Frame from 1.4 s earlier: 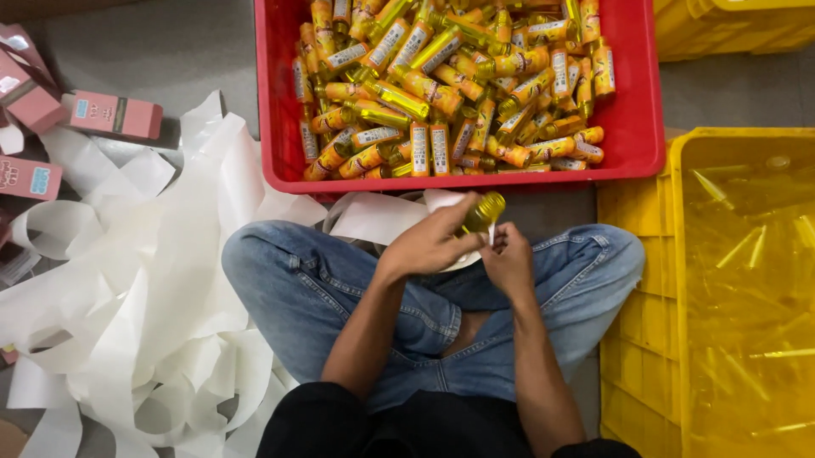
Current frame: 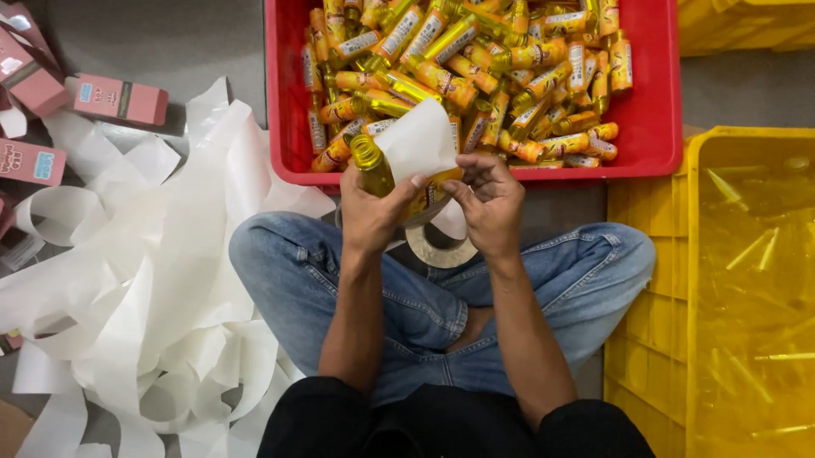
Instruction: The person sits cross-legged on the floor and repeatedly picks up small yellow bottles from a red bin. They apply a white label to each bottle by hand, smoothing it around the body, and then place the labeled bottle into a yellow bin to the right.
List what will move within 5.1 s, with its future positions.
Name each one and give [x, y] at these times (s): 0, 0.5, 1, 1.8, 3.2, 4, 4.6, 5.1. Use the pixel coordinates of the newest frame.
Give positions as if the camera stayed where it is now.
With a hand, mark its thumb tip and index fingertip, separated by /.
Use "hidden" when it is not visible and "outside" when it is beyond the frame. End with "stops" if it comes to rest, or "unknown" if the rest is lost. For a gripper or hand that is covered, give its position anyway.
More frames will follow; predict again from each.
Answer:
small yellow bottle: [372, 167] [371, 171] [366, 161] [451, 197] [455, 191] [446, 195] [452, 201] [460, 215]
orange printed label: [433, 190] [427, 198] [443, 215] [512, 222] [503, 210] [478, 210] [466, 211] [460, 228]
white backing paper strip: [418, 142] [418, 144] [426, 167] [382, 211] stops
left hand: [429, 183]/[407, 166] [420, 175]/[408, 164] [409, 167]/[399, 156] [492, 219]/[474, 208] [449, 179]/[483, 146] [433, 178]/[465, 159] [413, 167]/[455, 159] [443, 166]/[483, 175]
right hand: [439, 182]/[455, 160] [440, 181]/[459, 167] [450, 212]/[458, 225] [503, 206]/[510, 128] [496, 202]/[530, 168] [480, 211]/[533, 171] [469, 211]/[525, 169] [450, 241]/[449, 204]

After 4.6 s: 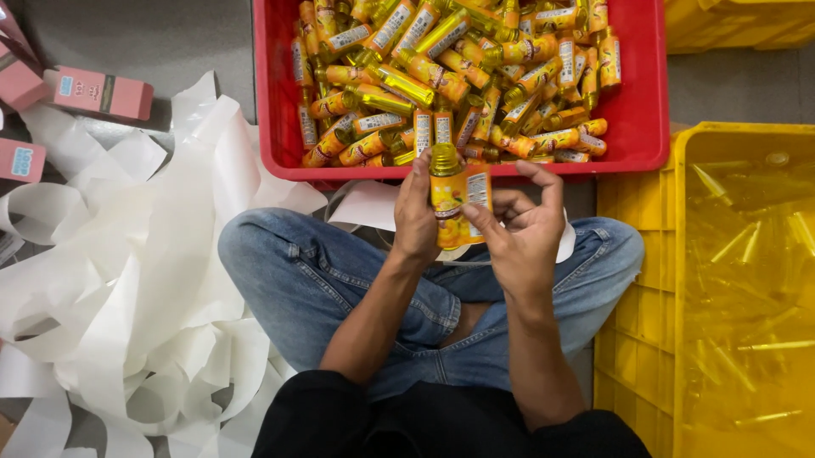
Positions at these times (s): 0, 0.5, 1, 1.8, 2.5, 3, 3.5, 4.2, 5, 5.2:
small yellow bottle: [447, 197] [456, 212] [444, 158] [493, 158] stops
small yellow bottle: hidden hidden hidden hidden [771, 226] [457, 170] [545, 241] [453, 175] [284, 54] [301, 74]
orange printed label: [461, 207] [455, 225] [458, 166] [495, 159] stops
orange printed label: hidden hidden hidden hidden hidden hidden hidden hidden [484, 214] [545, 241]
white backing paper strip: [372, 206] [372, 206] [372, 206] [372, 206] [372, 206] [372, 206] [536, 221] [412, 77] [374, 91] [374, 86]
left hand: [407, 163]/[449, 155] [438, 162]/[478, 170] [436, 160]/[432, 147] [431, 175]/[431, 144] [454, 174]/[458, 151] [487, 207]/[485, 194] [520, 284]/[526, 235] [420, 140]/[416, 121] [369, 83]/[358, 66] [381, 106]/[357, 86]
right hand: [463, 207]/[520, 165] [445, 238]/[443, 200] [516, 221]/[525, 201] [665, 266]/[677, 269] outside/[803, 250] [534, 224]/[590, 216] [633, 231]/[654, 203] [433, 214]/[466, 173] [499, 210]/[522, 216] [600, 240]/[612, 243]

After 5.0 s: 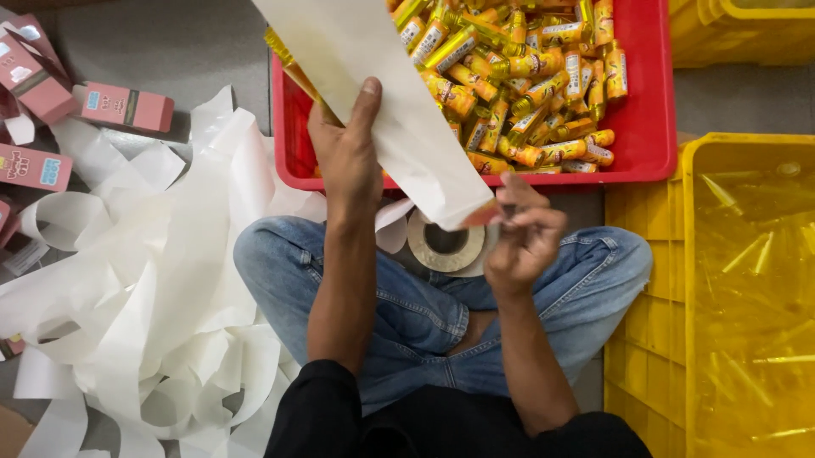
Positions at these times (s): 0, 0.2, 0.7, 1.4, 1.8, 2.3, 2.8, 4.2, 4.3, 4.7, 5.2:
small yellow bottle: [292, 62] [307, 81] [203, 157] [456, 170] [458, 163] [469, 167] [468, 168] [469, 188] [470, 187] [466, 194] [532, 44]
orange printed label: [484, 214] [544, 240] [552, 221] [526, 203] [541, 202] [515, 202] [513, 202] [479, 206] [480, 205] [470, 199] [540, 42]
white backing paper strip: [376, 95] [375, 90] [344, 170] [356, 155] stops
left hand: [371, 89]/[361, 73] [383, 111]/[360, 92] [285, 147]/[216, 151] [504, 207]/[485, 200] [451, 164]/[479, 149] [458, 180]/[485, 150] [454, 179]/[483, 148] [436, 179]/[475, 159] [464, 187]/[471, 163] [466, 178]/[493, 176] [449, 164]/[452, 101]
right hand: [498, 210]/[520, 216] [597, 238]/[609, 241] [568, 215]/[639, 150] [517, 202]/[555, 161] [531, 190]/[586, 149] [508, 190]/[553, 149] [506, 191]/[551, 148] [482, 196]/[561, 149] [484, 193]/[567, 147] [447, 211]/[494, 169] [648, 240]/[664, 235]

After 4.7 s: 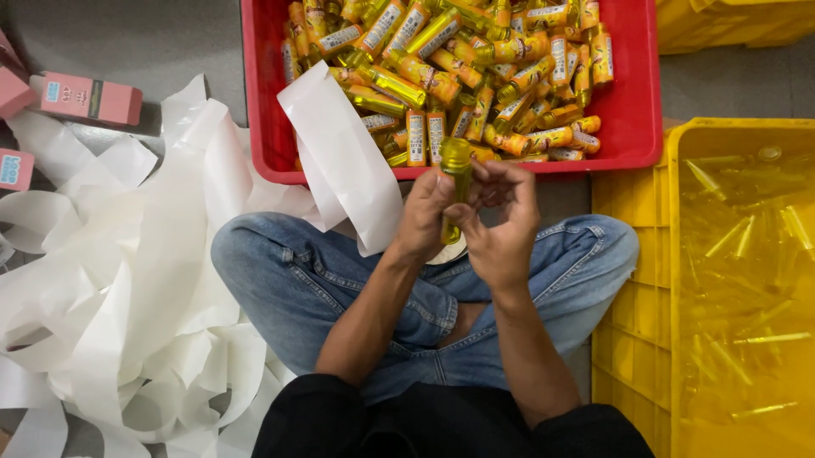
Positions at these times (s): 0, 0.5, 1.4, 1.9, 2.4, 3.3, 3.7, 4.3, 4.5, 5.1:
small yellow bottle: [455, 188] [519, 33] [583, 67] stops
small yellow bottle: hidden hidden hidden [527, 203] [331, 151] [447, 180] [424, 170] [422, 150] [334, 131] [309, 173]
orange printed label: [458, 193] [527, 30] [580, 73] stops
white backing paper strip: [339, 155] [339, 155] [339, 155] [339, 155] [355, 151] [407, 98] [402, 95] [490, 172] [485, 168] [382, 177]
left hand: [454, 173]/[482, 170] [437, 159]/[439, 93] [424, 162]/[437, 137] [531, 248]/[543, 207] [361, 163]/[364, 155] [449, 211]/[448, 183] [451, 202]/[444, 190] [443, 167]/[414, 149] [355, 152]/[326, 124] [381, 199]/[343, 163]
right hand: [435, 207]/[483, 163] [637, 231]/[652, 226] [671, 249]/[681, 242] [527, 237]/[542, 229] [407, 216]/[409, 207] [456, 193]/[456, 176] [451, 203]/[462, 202] [533, 240]/[540, 215] [534, 270]/[537, 233] [451, 138]/[407, 135]

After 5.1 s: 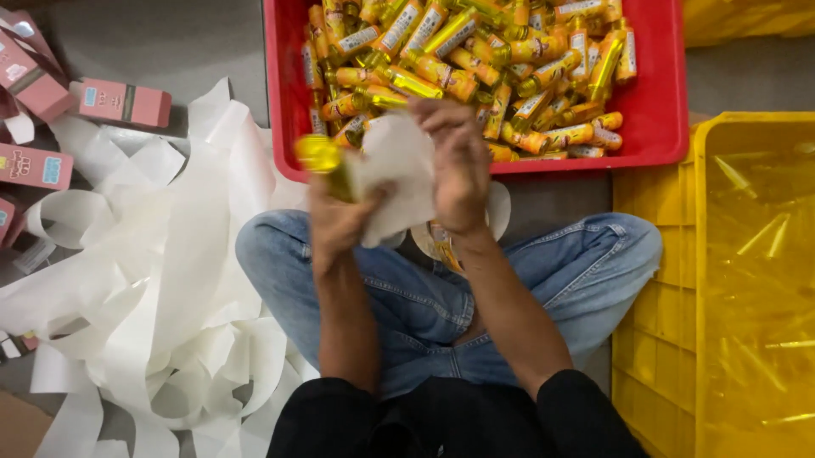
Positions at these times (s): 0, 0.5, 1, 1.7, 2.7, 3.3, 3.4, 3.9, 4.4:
small yellow bottle: [327, 168] [40, 306] [435, 183] [429, 177] [463, 202] [408, 174] [402, 169] [488, 146] [468, 147]
orange printed label: [444, 247] [449, 222] [512, 195] [527, 188] [526, 195] [608, 218] [599, 222] [565, 168] [603, 179]
roll of labels: [456, 223] [452, 222] [473, 242] [477, 229] [494, 231] [467, 227] stops
white backing paper strip: [396, 172] [142, 268] [149, 350] stops
left hand: [397, 195]/[361, 159] [65, 222]/outside [476, 227]/[456, 191] [484, 196]/[464, 190] [490, 217]/[482, 207] [422, 194]/[409, 167] [436, 187]/[418, 168] [529, 190]/[515, 169] [454, 137]/[479, 126]
right hand: [467, 134]/[424, 131] [462, 229]/[446, 205] [554, 212]/[561, 187] [474, 209]/[495, 191] [498, 215]/[500, 224] [665, 203]/[637, 205] [631, 195]/[623, 202] [540, 187]/[559, 145] [589, 185]/[649, 140]

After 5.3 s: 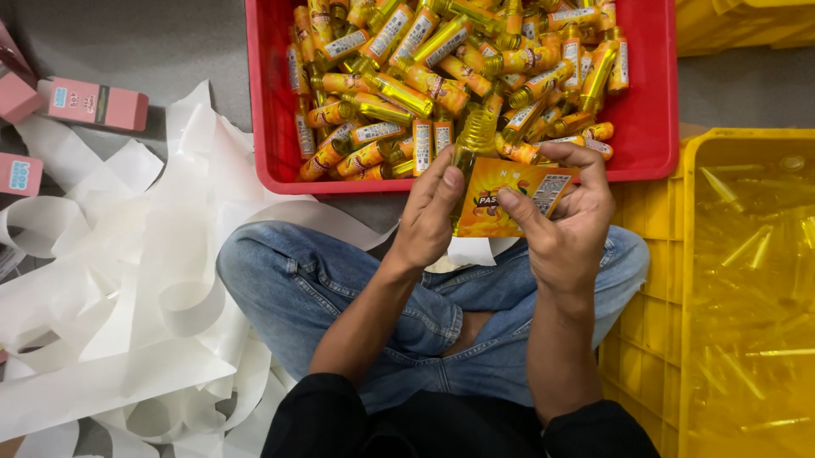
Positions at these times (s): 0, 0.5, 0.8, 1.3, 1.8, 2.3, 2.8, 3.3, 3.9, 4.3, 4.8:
small yellow bottle: [471, 155] [471, 156] [459, 158] [424, 160] [454, 163] [458, 161] [467, 165] [462, 168] [462, 176] [463, 172] [421, 154]
orange printed label: [512, 200] [515, 199] [514, 203] [632, 236] [506, 206] [507, 205] [504, 202] [499, 202] [480, 197] [464, 191] [422, 166]
left hand: [455, 170]/[496, 145] [445, 166]/[492, 145] [440, 166]/[484, 152] [410, 155]/[442, 137] [442, 172]/[473, 149] [446, 178]/[474, 153] [448, 173]/[484, 143] [466, 192]/[475, 134] [439, 164]/[479, 140] [450, 173]/[480, 152] [449, 159]/[448, 150]
right hand: [504, 190]/[549, 149] [508, 193]/[550, 155] [506, 201]/[551, 168] [637, 243]/[747, 201] [497, 204]/[549, 150] [497, 203]/[550, 148] [495, 202]/[586, 140] [504, 208]/[562, 168] [494, 204]/[581, 149] [489, 178]/[559, 158] [494, 224]/[509, 223]

